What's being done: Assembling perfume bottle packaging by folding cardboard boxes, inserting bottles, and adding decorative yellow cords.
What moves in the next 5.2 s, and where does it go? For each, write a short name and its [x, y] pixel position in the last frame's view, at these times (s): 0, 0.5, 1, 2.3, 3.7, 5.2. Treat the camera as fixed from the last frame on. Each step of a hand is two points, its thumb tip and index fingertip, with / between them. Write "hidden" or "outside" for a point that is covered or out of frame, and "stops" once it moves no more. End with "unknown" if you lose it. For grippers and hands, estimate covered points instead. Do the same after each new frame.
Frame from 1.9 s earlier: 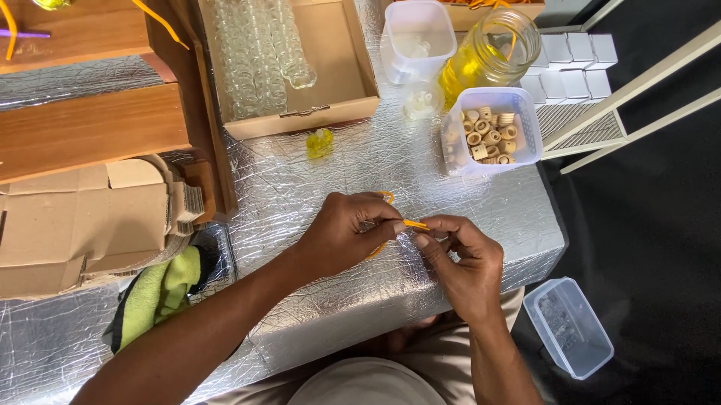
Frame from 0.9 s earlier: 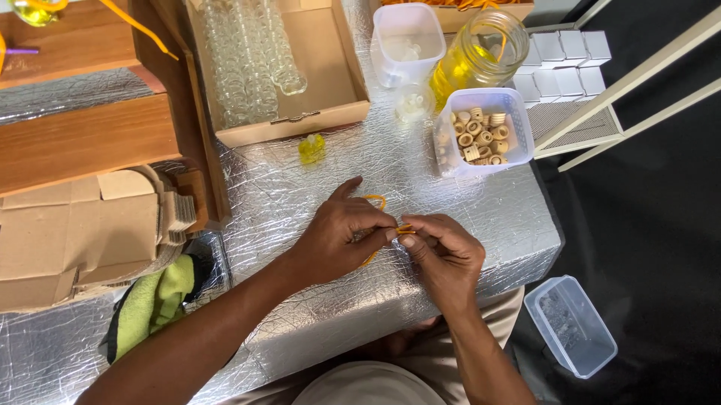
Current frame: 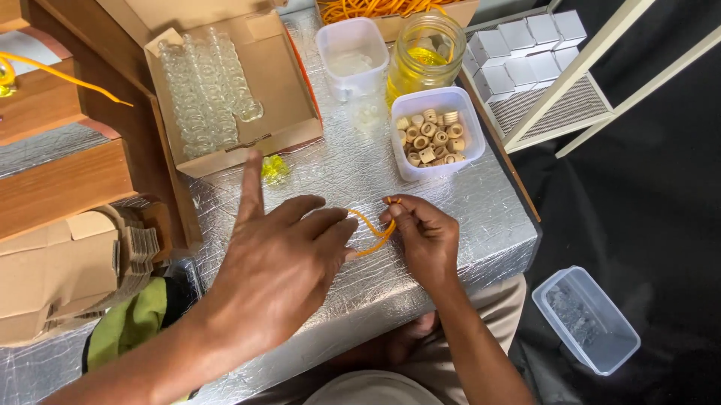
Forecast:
orange cord: [377, 241] [355, 260] [365, 262] [360, 256] [351, 252] [350, 254]
left hand: [341, 244]/[349, 230] [406, 134]/[418, 139] [428, 137]/[413, 142] [416, 125]/[436, 114] [361, 225]/[359, 213] [355, 223]/[361, 212]
right hand: [392, 209]/[387, 199] [376, 220]/[378, 201] [375, 221]/[374, 214] [390, 210]/[386, 214] [364, 220]/[361, 221] [362, 216]/[362, 227]

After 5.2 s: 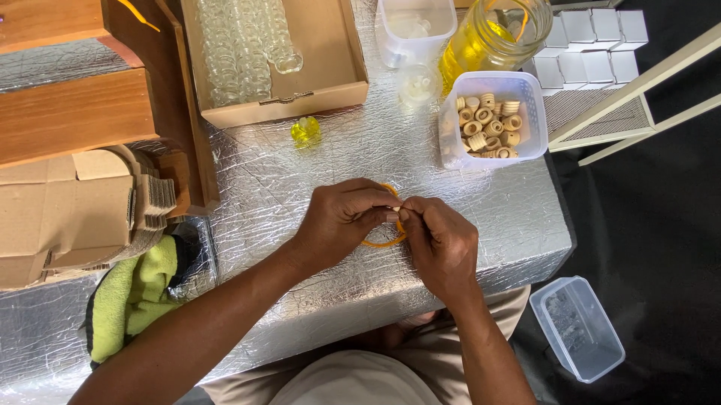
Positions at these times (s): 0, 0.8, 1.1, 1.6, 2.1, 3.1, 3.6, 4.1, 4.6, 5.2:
orange cord: [385, 244] [385, 252] [384, 255] [383, 260] [388, 235] [361, 167] [411, 186] [409, 201] [400, 189] [372, 210]
wooden bottle cap: hidden hidden hidden hidden hidden [379, 217] [379, 210] [374, 215] [370, 210] [346, 166]
left hand: [394, 211]/[405, 200] [392, 216]/[398, 220] [390, 220]/[392, 228] [386, 232]/[390, 247] [296, 170]/[304, 171] [388, 246]/[387, 200] [385, 220]/[391, 202] [382, 225]/[386, 205] [380, 217]/[384, 203] [378, 230]/[367, 177]
right hand: [406, 205]/[403, 217] [406, 219]/[403, 205] [398, 225]/[394, 222] [396, 246]/[398, 240] [437, 255]/[436, 255] [398, 196]/[390, 196] [402, 202]/[410, 199] [380, 208]/[394, 211] [382, 202]/[389, 202] [370, 217]/[353, 204]

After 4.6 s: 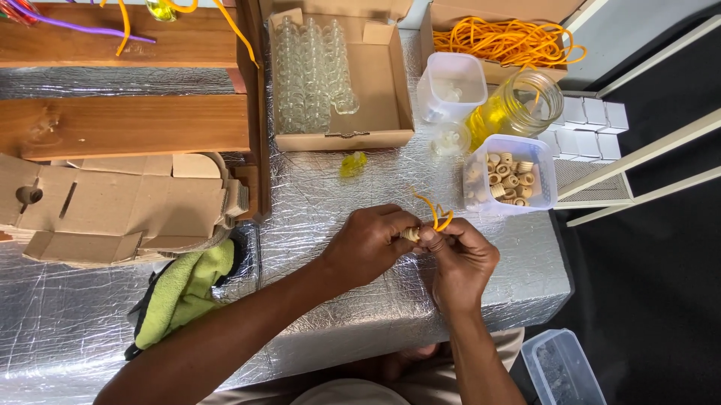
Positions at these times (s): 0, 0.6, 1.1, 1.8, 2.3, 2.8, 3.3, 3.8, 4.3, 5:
orange cord: [438, 219] [416, 234] [404, 153] [380, 155] [385, 164] [385, 161] [394, 168] [401, 168] [389, 182] [387, 183]
wooden bottle cap: [410, 234] [398, 194] [386, 156] [375, 161] [380, 165] stops
small bottle of yellow perfume: [353, 164] [353, 164] [353, 166] [370, 168] stops
left hand: [418, 241]/[423, 229] [419, 251]/[410, 206] [365, 183]/[348, 155] [374, 174]/[378, 155] [377, 180]/[378, 164] [382, 175]/[380, 160] [381, 170]/[380, 165] [378, 177]/[377, 172] [373, 175]/[379, 155] [379, 177]/[379, 160]
right hand: [422, 229]/[427, 229] [415, 239]/[403, 225] [395, 159]/[385, 144] [386, 154]/[364, 144] [387, 159]/[368, 153] [369, 179]/[367, 151] [379, 171]/[382, 161] [374, 167]/[406, 172] [383, 176]/[368, 154] [381, 160]/[382, 143]

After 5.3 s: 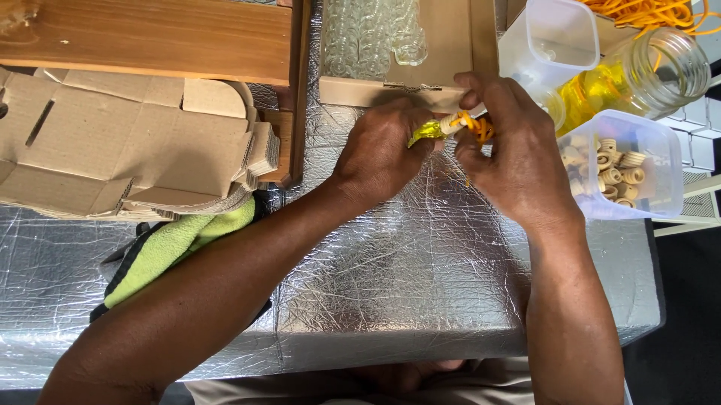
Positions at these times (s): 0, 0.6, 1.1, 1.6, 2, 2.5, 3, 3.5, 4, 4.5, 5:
orange cord: [477, 128] [492, 123] [462, 120] [471, 145] [473, 136] [470, 149] [467, 137] [501, 99] [468, 124] [442, 128] [453, 113]
wooden bottle cap: [451, 124] [454, 119] [457, 126] [457, 125] [456, 124] [449, 120] [441, 116] [433, 112] [436, 117] [434, 134] [431, 123]
small bottle of yellow perfume: [428, 133] [441, 128] [441, 132] [434, 139] [427, 136] [432, 149] [431, 140] [417, 126] [423, 129] [424, 142] [418, 134]
tiny wooden bead: hidden [465, 106] [468, 119] [472, 132] [471, 124] [469, 127] [468, 131] [453, 108] [461, 120] [457, 119] [453, 118]
left hand: [441, 144]/[448, 112] [449, 138]/[446, 110] [454, 143]/[460, 119] [443, 151]/[464, 126] [434, 144]/[443, 127] [443, 157]/[445, 151] [432, 151]/[435, 131] [432, 137]/[437, 91] [428, 137]/[438, 101] [437, 155]/[434, 130] [427, 151]/[426, 118]
right hand: [476, 136]/[458, 87] [569, 126]/[610, 38] [463, 124]/[456, 114] [451, 127]/[482, 149] [443, 118]/[464, 129] [431, 128]/[478, 152] [443, 104]/[468, 148] [555, 66]/[540, 101] [431, 145]/[448, 104] [444, 120]/[439, 118] [471, 103]/[459, 93]

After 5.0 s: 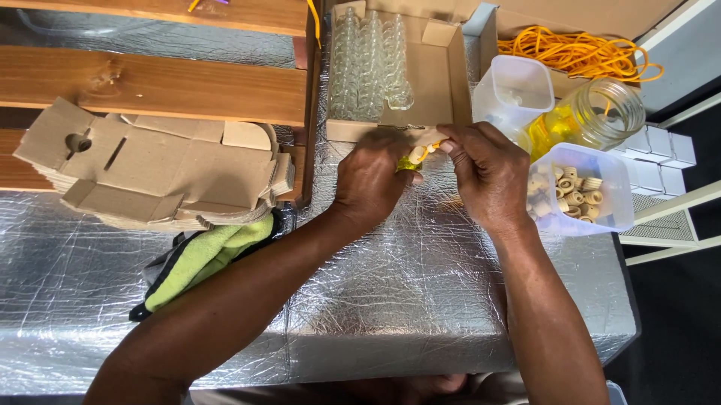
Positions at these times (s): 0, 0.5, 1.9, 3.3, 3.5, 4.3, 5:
orange cord: [435, 146] [432, 146] [438, 149] [460, 166] stops
die-cut cardboard box blank: [171, 166] [171, 166] [186, 159] [96, 248] [151, 237] [161, 320] [244, 265]
die-cut cardboard box blank: hidden hidden hidden [261, 151] [140, 149] [109, 174] [150, 167]
left hand: [416, 178]/[414, 150] [399, 175]/[392, 155] [246, 185]/[252, 179] [306, 283]/[299, 268] [79, 271]/[25, 257] [16, 327]/outside [155, 227]/[110, 184]
right hand: [445, 137]/[435, 130] [445, 141]/[443, 123] [461, 133]/[457, 112] [301, 265]/[337, 116] [289, 218]/[292, 131] [233, 174]/[192, 192] [288, 269]/[281, 173]

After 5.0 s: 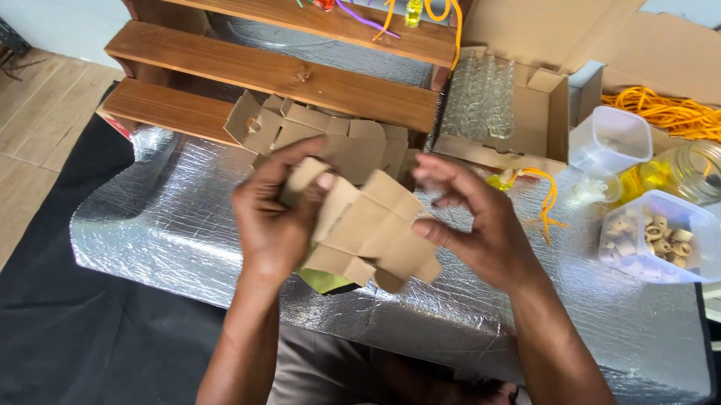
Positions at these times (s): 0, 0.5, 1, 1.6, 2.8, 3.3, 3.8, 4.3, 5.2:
die-cut cardboard box blank: [363, 228] [489, 268] [515, 262] [516, 256] [502, 272] [502, 274] [495, 276] [492, 276] [486, 282]
left hand: [332, 178]/[322, 141] [467, 236]/[476, 225] [511, 240]/[521, 193] [493, 264]/[509, 185] [506, 242]/[528, 219] [504, 235]/[509, 212] [500, 240]/[504, 216] [503, 250]/[508, 221] [495, 240]/[509, 227]
right hand: [413, 230]/[421, 160] [517, 259]/[521, 248] [555, 254]/[566, 236] [577, 258]/[595, 230] [554, 254]/[547, 244] [568, 258]/[576, 240] [548, 255]/[554, 244] [542, 256]/[545, 246] [518, 247]/[521, 240]

